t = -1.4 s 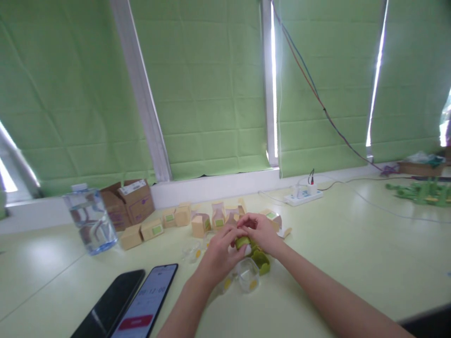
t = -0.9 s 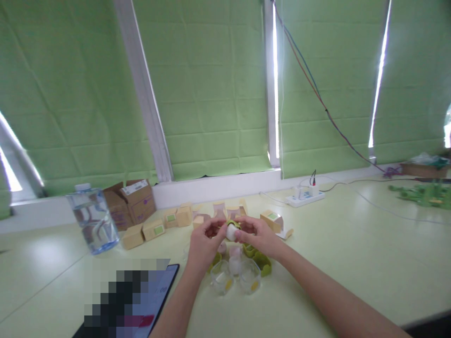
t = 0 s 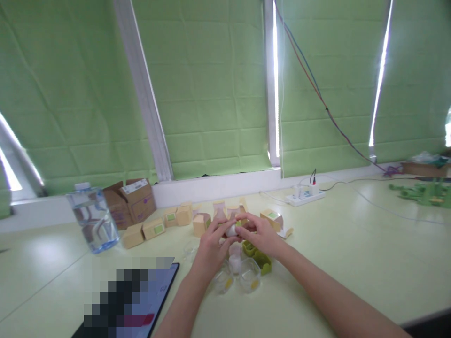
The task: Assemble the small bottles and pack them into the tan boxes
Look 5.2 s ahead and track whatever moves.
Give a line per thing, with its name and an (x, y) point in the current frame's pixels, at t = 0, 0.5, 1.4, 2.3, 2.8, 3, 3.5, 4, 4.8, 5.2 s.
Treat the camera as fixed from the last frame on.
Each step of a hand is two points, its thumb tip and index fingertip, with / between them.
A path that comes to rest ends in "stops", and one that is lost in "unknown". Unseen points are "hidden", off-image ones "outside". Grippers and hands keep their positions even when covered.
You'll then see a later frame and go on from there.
small white bottle: (231, 231) (231, 229) (218, 229) (216, 235) (215, 234) (214, 234) (216, 235) stops
left hand: (235, 236)/(238, 222) (235, 235)/(237, 222) (221, 225)/(226, 227) (230, 228)/(230, 226) (229, 226)/(229, 223) (229, 226)/(229, 222) (231, 227)/(230, 225) (232, 228)/(231, 226) stops
right hand: (238, 230)/(234, 221) (239, 228)/(235, 222) (237, 237)/(234, 217) (238, 234)/(234, 216) (240, 229)/(238, 221) (240, 228)/(237, 220) (240, 229)/(237, 227) (239, 229)/(237, 228) (240, 225)/(240, 233) (240, 225)/(240, 231)

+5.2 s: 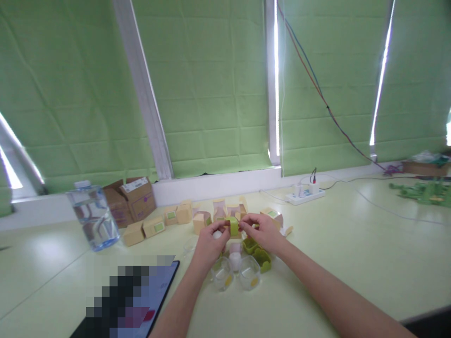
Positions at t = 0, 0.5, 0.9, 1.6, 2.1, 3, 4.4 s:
green square plastic cup: (234, 227) (235, 227) (235, 228) (237, 227) (248, 213) (235, 228) hidden
small white bottle: (217, 235) (219, 236) (220, 237) (223, 239) (208, 231) stops
left hand: (233, 228)/(232, 227) (233, 228)/(233, 227) (234, 231)/(234, 230) (236, 234)/(235, 234) (219, 219)/(216, 220) (221, 219)/(218, 221) (225, 221)/(222, 223)
right hand: (240, 224)/(239, 230) (240, 225)/(238, 230) (241, 227)/(239, 232) (235, 236)/(231, 221) (247, 220)/(248, 202) (235, 236)/(237, 226) unknown

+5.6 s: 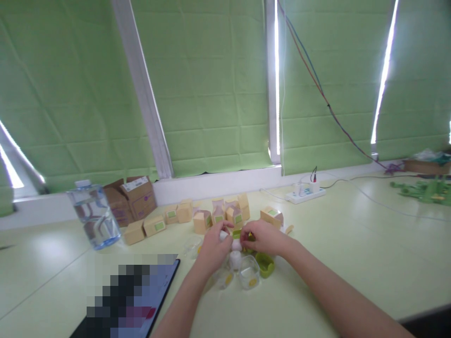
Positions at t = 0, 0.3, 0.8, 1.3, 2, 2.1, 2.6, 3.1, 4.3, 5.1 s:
left hand: (228, 238)/(233, 229) (229, 236)/(232, 227) (229, 236)/(233, 228) (232, 236)/(234, 228) (233, 234)/(232, 231) (232, 234)/(232, 231) (233, 238)/(234, 232) (232, 235)/(235, 230) (222, 230)/(225, 230) (226, 235)/(231, 240)
right hand: (245, 244)/(244, 244) (246, 246)/(245, 244) (249, 245)/(246, 244) (249, 231)/(246, 230) (256, 221)/(258, 228) (255, 222)/(256, 229) (249, 227)/(249, 234) (242, 241)/(246, 249) (243, 234)/(249, 243) (277, 205)/(271, 201)

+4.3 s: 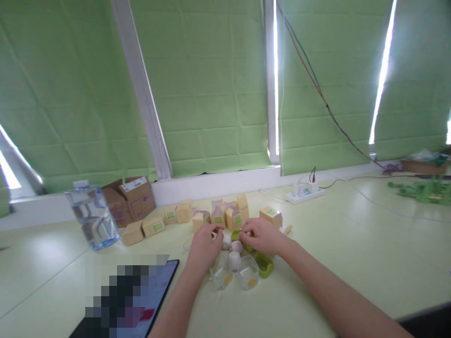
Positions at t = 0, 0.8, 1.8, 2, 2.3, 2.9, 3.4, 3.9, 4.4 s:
green square plastic cup: (249, 247) (249, 247) (249, 247) (249, 247) (249, 247) (249, 247) (249, 247) (247, 241) (248, 237)
left hand: (221, 231)/(225, 230) (225, 236)/(230, 240) (243, 228)/(247, 230) (243, 235)/(247, 239) (247, 240)/(249, 243) (243, 233)/(247, 236) (241, 221)/(246, 224) (242, 234)/(244, 236) (248, 244)/(247, 245)
right hand: (242, 234)/(248, 243) (276, 205)/(270, 202) (266, 239)/(264, 239) (265, 247)/(266, 247) (271, 260)/(269, 255) (267, 245)/(265, 245) (261, 242)/(262, 242) (258, 240)/(261, 241) (258, 235)/(260, 236)

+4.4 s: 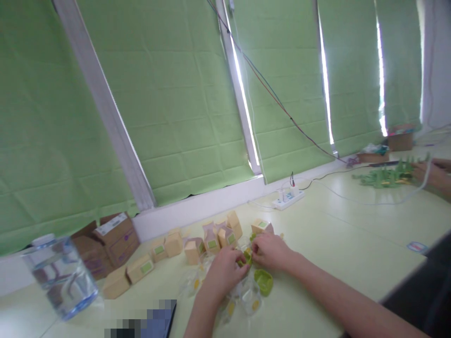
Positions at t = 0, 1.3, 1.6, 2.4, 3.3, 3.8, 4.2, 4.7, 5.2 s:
green square plastic cup: (246, 257) (237, 244) (236, 243) (241, 248) (242, 247) (240, 247) (245, 249) (250, 236) (245, 241)
left hand: (248, 266)/(247, 266) (242, 243)/(239, 242) (243, 250)/(239, 234) (245, 257)/(248, 239) (247, 254)/(250, 240) (245, 254)/(249, 239) (249, 257)/(252, 242) (244, 238)/(245, 233) (242, 241)/(239, 247)
right hand: (256, 253)/(257, 253) (248, 244)/(244, 243) (248, 242)/(247, 238) (249, 249)/(245, 250) (247, 247)/(245, 250) (247, 248)/(245, 247) (246, 251)/(247, 254) (250, 237)/(246, 234) (250, 239)/(248, 240)

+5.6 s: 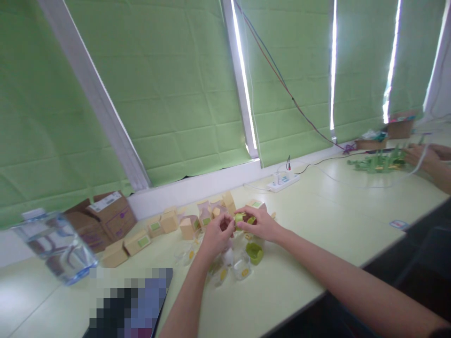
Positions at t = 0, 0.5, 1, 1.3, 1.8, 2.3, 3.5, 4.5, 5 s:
green square plastic cup: (239, 221) (239, 228) (227, 229) (223, 223) (216, 223) (219, 223) (227, 230) (229, 222) (227, 224)
small pale pink bottle: (228, 243) (228, 243) (228, 243) (228, 243) (227, 242) (237, 225) stops
left hand: (237, 222)/(235, 226) (227, 230)/(227, 232) (230, 234)/(236, 215) (225, 233)/(223, 218) (219, 230)/(218, 214) (220, 230)/(220, 214) (233, 238)/(232, 221) (233, 227)/(233, 217) (230, 225)/(233, 218)
right hand: (238, 225)/(235, 215) (237, 235)/(235, 223) (237, 225)/(235, 215) (237, 222)/(233, 217) (232, 247)/(225, 242) (238, 231)/(233, 220) (236, 231)/(235, 223) (236, 231)/(232, 217) (234, 231)/(230, 221)

